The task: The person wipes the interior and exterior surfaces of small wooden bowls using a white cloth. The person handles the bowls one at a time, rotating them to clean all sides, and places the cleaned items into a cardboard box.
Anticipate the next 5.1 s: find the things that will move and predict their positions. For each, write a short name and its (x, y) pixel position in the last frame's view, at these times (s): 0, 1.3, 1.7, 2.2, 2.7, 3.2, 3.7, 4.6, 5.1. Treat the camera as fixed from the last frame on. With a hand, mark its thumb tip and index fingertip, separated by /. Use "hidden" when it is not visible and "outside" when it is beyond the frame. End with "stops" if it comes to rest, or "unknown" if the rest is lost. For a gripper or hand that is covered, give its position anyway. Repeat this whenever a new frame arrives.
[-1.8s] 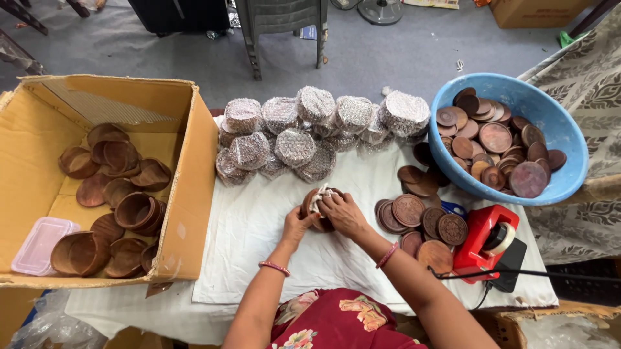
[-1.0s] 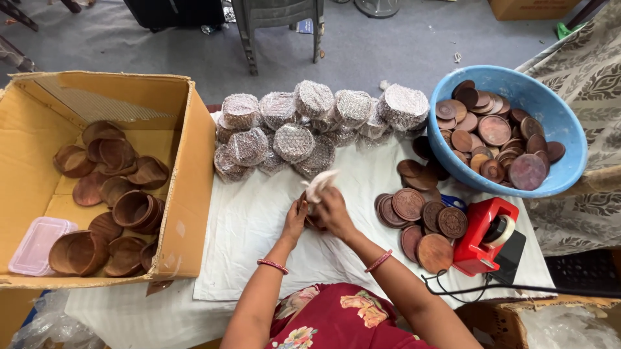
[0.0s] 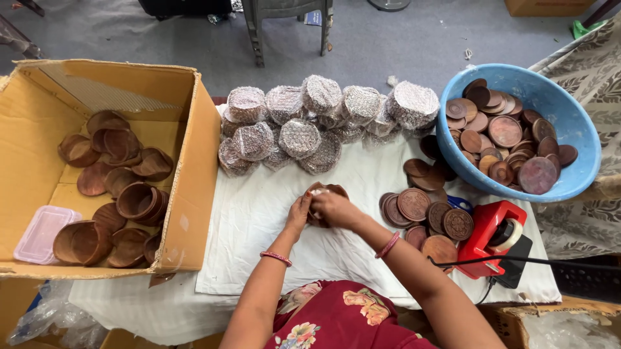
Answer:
white wiping cloth: (317, 193) (318, 194) (326, 198) (332, 207) (318, 213) (329, 203) (329, 202) (335, 195) (321, 197)
left hand: (308, 192)/(313, 196) (314, 196)/(316, 198) (320, 198)/(314, 192) (332, 200)/(318, 186) (306, 189)/(321, 186) (317, 198)/(322, 190) (315, 196)/(318, 190) (334, 206)/(318, 183) (316, 197)/(315, 187)
right hand: (315, 214)/(310, 208) (319, 204)/(319, 191) (333, 211)/(331, 206) (327, 213)/(331, 197) (325, 225)/(320, 216) (328, 214)/(332, 211) (332, 213)/(336, 201) (335, 209)/(339, 201) (324, 198)/(328, 186)

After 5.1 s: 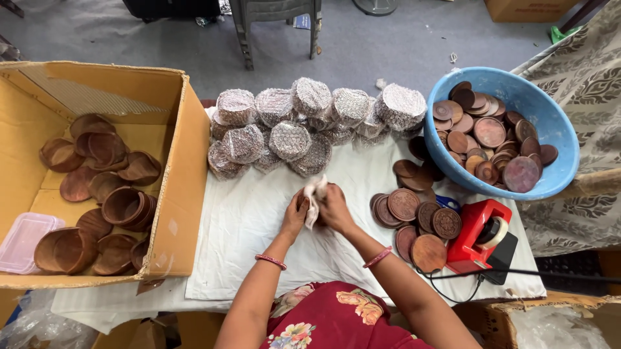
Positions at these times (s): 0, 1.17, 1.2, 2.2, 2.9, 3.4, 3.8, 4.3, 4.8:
white wiping cloth: (313, 199) (309, 223) (308, 221) (329, 201) (326, 212) (328, 182) (338, 193) (343, 192) (336, 213)
left hand: (308, 198)/(307, 188) (311, 199)/(309, 189) (310, 200)/(308, 188) (317, 206)/(313, 180) (318, 207)/(322, 183) (321, 205)/(318, 180) (313, 204)/(308, 182) (322, 207)/(320, 183) (319, 210)/(319, 187)
right hand: (316, 200)/(320, 187) (314, 214)/(318, 207) (314, 215)/(316, 207) (342, 196)/(346, 191) (332, 202)/(334, 197) (331, 198)/(331, 181) (334, 198)/(348, 184) (339, 199)/(347, 194) (342, 214)/(346, 194)

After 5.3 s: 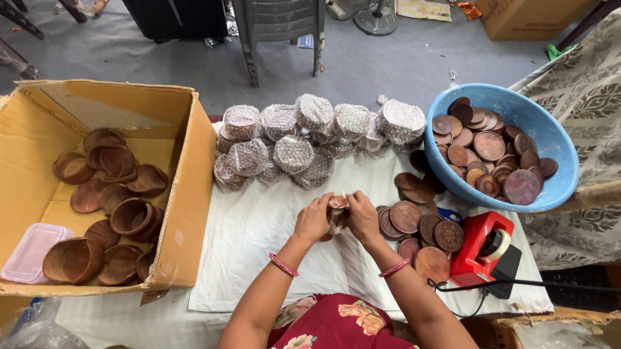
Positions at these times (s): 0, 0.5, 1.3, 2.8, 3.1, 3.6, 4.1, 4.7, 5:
small wooden bowl: (337, 214) (332, 217) (322, 219) (323, 222) (327, 217) (321, 220) (321, 216) (317, 215) (320, 222)
white wiping cloth: (335, 215) (335, 199) (335, 205) (323, 208) (308, 216) (314, 210) (316, 222) (299, 224) (305, 212)
left hand: (326, 216)/(331, 193) (323, 215)/(330, 194) (315, 205)/(312, 201) (308, 205)/(311, 207) (299, 201)/(312, 208) (304, 203)/(312, 207) (304, 204)/(307, 213) (287, 201)/(304, 203) (300, 204)/(309, 212)
right hand: (346, 209)/(346, 195) (341, 206)/(338, 191) (341, 195)/(350, 194) (328, 199)/(333, 199) (308, 229)/(308, 213) (313, 232)/(308, 222) (317, 222)/(325, 222) (305, 234)/(299, 222) (311, 229)/(307, 224)

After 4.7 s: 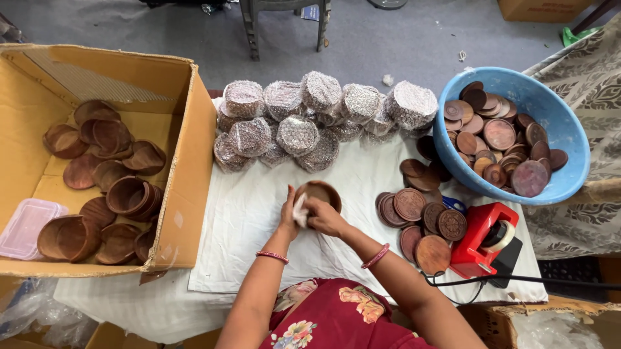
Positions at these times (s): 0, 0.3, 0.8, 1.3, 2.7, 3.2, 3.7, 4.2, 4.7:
white wiping cloth: (301, 210) (308, 198) (312, 209) (309, 206) (310, 201) (309, 206) (308, 210) stops
left hand: (289, 187)/(306, 188) (302, 190)/(311, 197) (309, 194)/(311, 192) (301, 189)/(309, 199) stops
right hand: (307, 221)/(300, 208) (313, 216)/(309, 211) (316, 216)/(322, 207) (316, 219)/(309, 211) (315, 210)/(309, 196) (321, 205)/(322, 201) (315, 218)/(312, 215) (325, 210)/(324, 209) (323, 220)/(321, 221)

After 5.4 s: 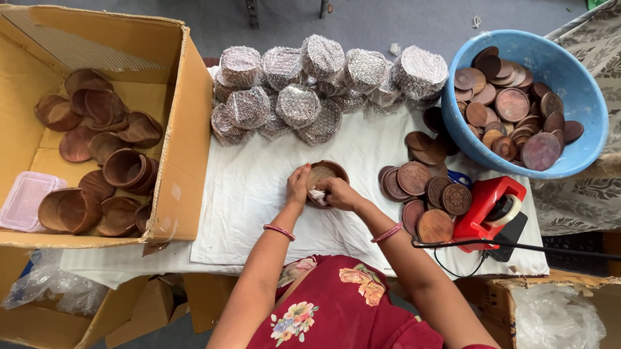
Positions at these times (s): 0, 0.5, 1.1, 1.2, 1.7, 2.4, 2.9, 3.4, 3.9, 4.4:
small wooden bowl: (326, 183) (338, 178) (329, 177) (326, 178) (321, 183) (323, 181) (324, 179) (322, 180) (331, 176) (321, 185)
white wiping cloth: (317, 195) (361, 161) (327, 183) (329, 186) (327, 190) (331, 183) (340, 187) (325, 174) (327, 179) (328, 186)
left hand: (307, 165)/(314, 167) (333, 200)/(335, 196) (299, 168)/(316, 173) (301, 168)/(316, 173) (301, 169)/(314, 172) (300, 169)/(313, 172) (298, 166)/(313, 171) (284, 167)/(314, 167) (280, 167)/(318, 169) (305, 169)/(317, 168)
right hand: (329, 198)/(318, 191) (378, 159)/(369, 150) (317, 197)/(324, 191) (324, 185)/(331, 178) (314, 176)/(310, 158) (325, 173)/(332, 151) (337, 170)/(342, 155) (320, 162)/(324, 149) (330, 211)/(320, 206) (314, 163)/(320, 158)

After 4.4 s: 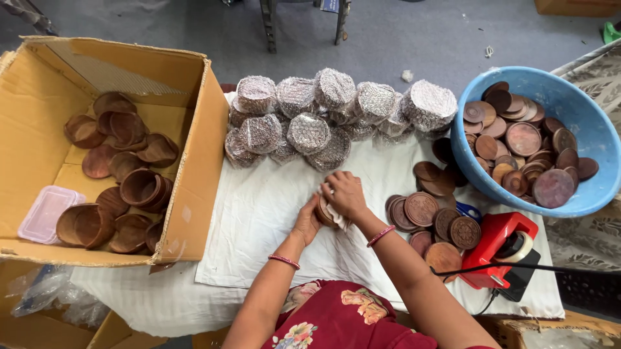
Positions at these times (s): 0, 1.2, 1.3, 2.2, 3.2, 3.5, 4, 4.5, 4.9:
small wooden bowl: (329, 208) (338, 199) (340, 200) (328, 204) (333, 201) (328, 202) (338, 200) (330, 203) (335, 207)
white wiping cloth: (336, 210) (333, 193) (333, 198) (337, 214) (340, 211) (330, 200) (323, 206) (319, 189) (333, 202)
left hand: (314, 193)/(326, 191) (292, 189)/(321, 190) (292, 188)/(327, 194) (304, 191)/(323, 190) (318, 194)/(325, 193) (296, 191)/(320, 190) (287, 192)/(322, 193) (291, 190)/(320, 188) (321, 195)/(325, 192)
right hand: (323, 187)/(329, 182) (310, 219)/(308, 201) (314, 230)/(316, 220) (315, 190)/(320, 187) (342, 189)/(354, 180) (316, 193)/(331, 171) (329, 236)/(318, 226) (314, 217)/(311, 208) (330, 183)/(333, 180)

